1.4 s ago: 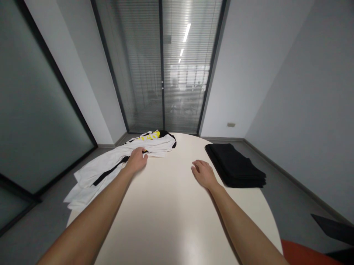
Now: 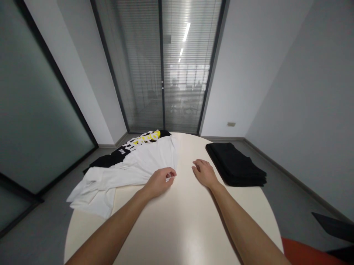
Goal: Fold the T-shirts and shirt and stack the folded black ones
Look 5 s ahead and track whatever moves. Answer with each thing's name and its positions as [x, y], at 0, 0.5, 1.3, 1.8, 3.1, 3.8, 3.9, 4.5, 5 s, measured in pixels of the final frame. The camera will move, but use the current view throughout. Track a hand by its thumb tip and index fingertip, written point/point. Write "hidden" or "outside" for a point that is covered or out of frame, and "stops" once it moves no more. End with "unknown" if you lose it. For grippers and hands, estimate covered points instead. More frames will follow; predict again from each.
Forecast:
white shirt: [138, 166] [139, 165] [144, 172] [150, 176] [163, 177] [164, 177] [166, 176] [172, 188] [173, 194]
left hand: [172, 178]/[176, 177] [165, 175]/[166, 173] [176, 192]/[177, 172] [176, 189]/[179, 181] [167, 177]/[168, 164] [171, 187]/[177, 185] [175, 194]/[182, 193] [173, 185]/[174, 167] [175, 191]/[173, 177]
right hand: [194, 167]/[193, 163] [194, 167]/[193, 163] [186, 171]/[183, 167] [187, 172]/[187, 165] [203, 156]/[205, 157] [214, 154]/[215, 152] [210, 155]/[213, 151] [214, 162]/[201, 162] [201, 179]/[202, 176]

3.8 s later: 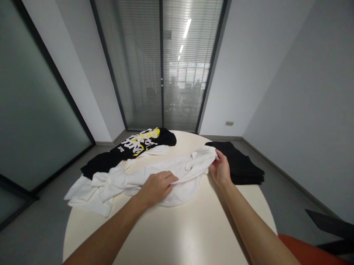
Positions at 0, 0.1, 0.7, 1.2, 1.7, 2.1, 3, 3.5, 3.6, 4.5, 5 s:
white shirt: [166, 175] [167, 174] [174, 186] [174, 192] [168, 184] [168, 178] [173, 174] [177, 172] [178, 173] [178, 173] [184, 170]
left hand: [172, 185]/[178, 183] [176, 192]/[182, 191] [173, 183]/[174, 165] [175, 189]/[174, 175] [162, 164]/[160, 161] [162, 171]/[160, 157] [167, 174]/[170, 173] [168, 180]/[169, 171] [166, 176]/[169, 172] [170, 175]/[171, 174] [160, 178]/[166, 170]
right hand: [215, 153]/[215, 151] [211, 154]/[213, 150] [215, 160]/[202, 161] [202, 177]/[202, 174] [194, 186]/[192, 170] [183, 186]/[179, 178] [191, 170]/[185, 166] [209, 164]/[201, 157] [195, 169]/[189, 166] [189, 170]/[189, 171] [224, 151]/[224, 152]

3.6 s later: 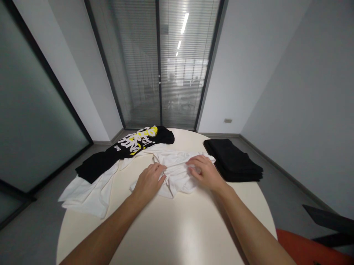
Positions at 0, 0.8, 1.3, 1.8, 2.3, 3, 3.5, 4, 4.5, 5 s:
white shirt: [175, 172] [175, 172] [182, 168] [182, 172] [177, 172] [181, 168] [181, 169] [181, 169] [180, 169] [180, 177]
left hand: [163, 175]/[166, 172] [167, 174]/[168, 173] [156, 177]/[164, 169] [169, 197]/[168, 188] [160, 184]/[167, 184] [154, 158]/[152, 159] [162, 175]/[169, 166] [155, 162]/[154, 159] [152, 160]/[149, 152] [152, 157]/[149, 157]
right hand: [192, 168]/[187, 165] [186, 169]/[186, 170] [222, 149]/[222, 150] [226, 151]/[228, 149] [183, 191]/[180, 179] [190, 165]/[187, 168] [191, 167]/[189, 165] [191, 167]/[188, 167] [189, 166]/[186, 166] [189, 196]/[186, 194]

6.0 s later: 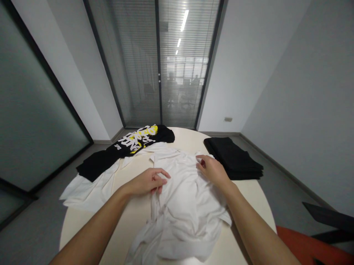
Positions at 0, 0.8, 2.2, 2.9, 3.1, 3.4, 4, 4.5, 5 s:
left hand: [167, 182]/[169, 180] [160, 168]/[159, 170] [156, 162]/[157, 164] [166, 171]/[168, 169] [170, 178]/[171, 173] [159, 162]/[161, 166] [167, 176]/[165, 160] [155, 161]/[156, 158] [159, 164]/[157, 157]
right hand: [199, 164]/[197, 158] [193, 166]/[192, 167] [197, 161]/[196, 161] [199, 158]/[197, 157] [201, 155]/[197, 156] [197, 157]/[200, 156] [197, 157]/[200, 149] [197, 156]/[197, 151] [206, 150]/[206, 148]

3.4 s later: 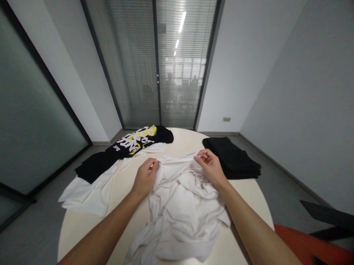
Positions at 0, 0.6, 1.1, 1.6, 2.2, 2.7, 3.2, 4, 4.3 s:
left hand: [158, 162]/[160, 167] [166, 177]/[163, 161] [154, 162]/[155, 159] [158, 164]/[156, 158] [130, 151]/[128, 150] [145, 161]/[145, 157] [154, 168]/[151, 155] [134, 157]/[135, 156] [138, 158]/[139, 157]
right hand: [195, 157]/[198, 156] [195, 157]/[198, 149] [195, 157]/[196, 151] [204, 150]/[204, 148] [198, 156]/[196, 153] [195, 162]/[198, 162] [191, 184]/[184, 171] [191, 180]/[191, 174] [197, 161]/[196, 160]

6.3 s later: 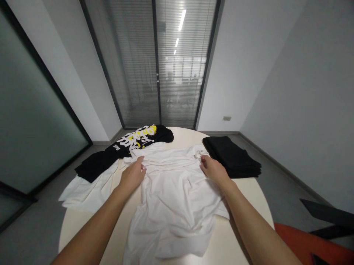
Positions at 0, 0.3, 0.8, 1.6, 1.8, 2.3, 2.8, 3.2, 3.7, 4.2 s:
white shirt: [175, 198] [174, 198] [174, 198] [171, 192] [171, 192] [170, 192] [170, 182] [169, 174] [169, 174] [171, 163]
left hand: [144, 167]/[143, 158] [138, 159]/[139, 153] [146, 165]/[146, 155] [133, 155]/[136, 153] [136, 157]/[138, 153] [140, 170]/[132, 160] [133, 158]/[128, 146] [143, 163]/[140, 153] [132, 169]/[130, 164] [125, 150]/[121, 150]
right hand: [202, 165]/[200, 158] [205, 163]/[199, 156] [206, 163]/[205, 159] [206, 153]/[205, 149] [203, 155]/[203, 151] [202, 166]/[207, 168] [209, 150]/[209, 152] [199, 162]/[202, 149] [206, 163]/[207, 165] [214, 147]/[214, 148]

